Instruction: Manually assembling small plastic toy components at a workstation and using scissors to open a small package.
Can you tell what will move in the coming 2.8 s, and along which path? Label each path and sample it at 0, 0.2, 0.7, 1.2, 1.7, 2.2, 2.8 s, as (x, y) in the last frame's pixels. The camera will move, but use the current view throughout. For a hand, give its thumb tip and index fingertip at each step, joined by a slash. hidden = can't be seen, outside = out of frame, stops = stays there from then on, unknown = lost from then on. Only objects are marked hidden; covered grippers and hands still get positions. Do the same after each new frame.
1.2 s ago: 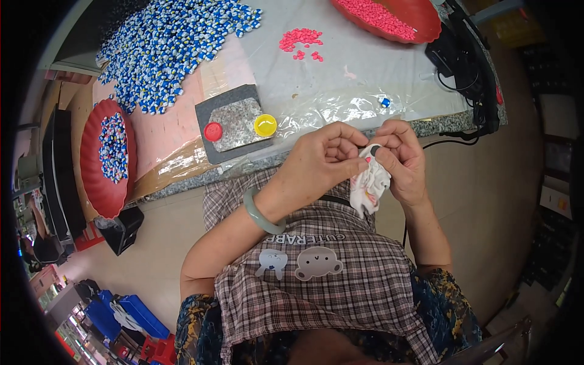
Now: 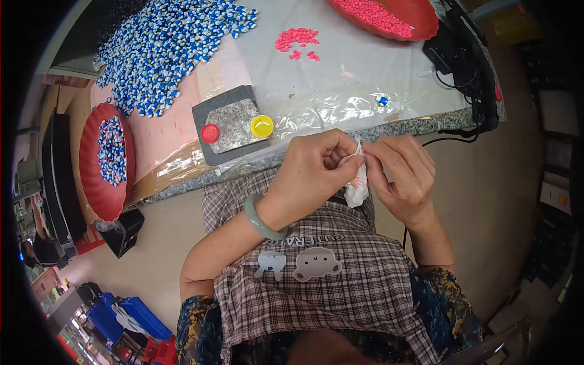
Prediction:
crumpled white tissue with pink stains: (356, 178) (355, 179) (353, 180) (362, 167) (349, 156) (361, 171) (389, 60)
left hand: (359, 159)/(355, 160) (358, 162)/(354, 159) (358, 164)/(352, 159) (360, 156)/(361, 145) (350, 142)/(354, 134) (351, 153)/(356, 142) (347, 159)/(355, 151)
right hand: (371, 155)/(372, 145) (372, 155)/(372, 146) (370, 156)/(370, 148) (372, 152)/(375, 132) (372, 161)/(364, 155) (361, 159)/(362, 143) (396, 57)/(395, 45)

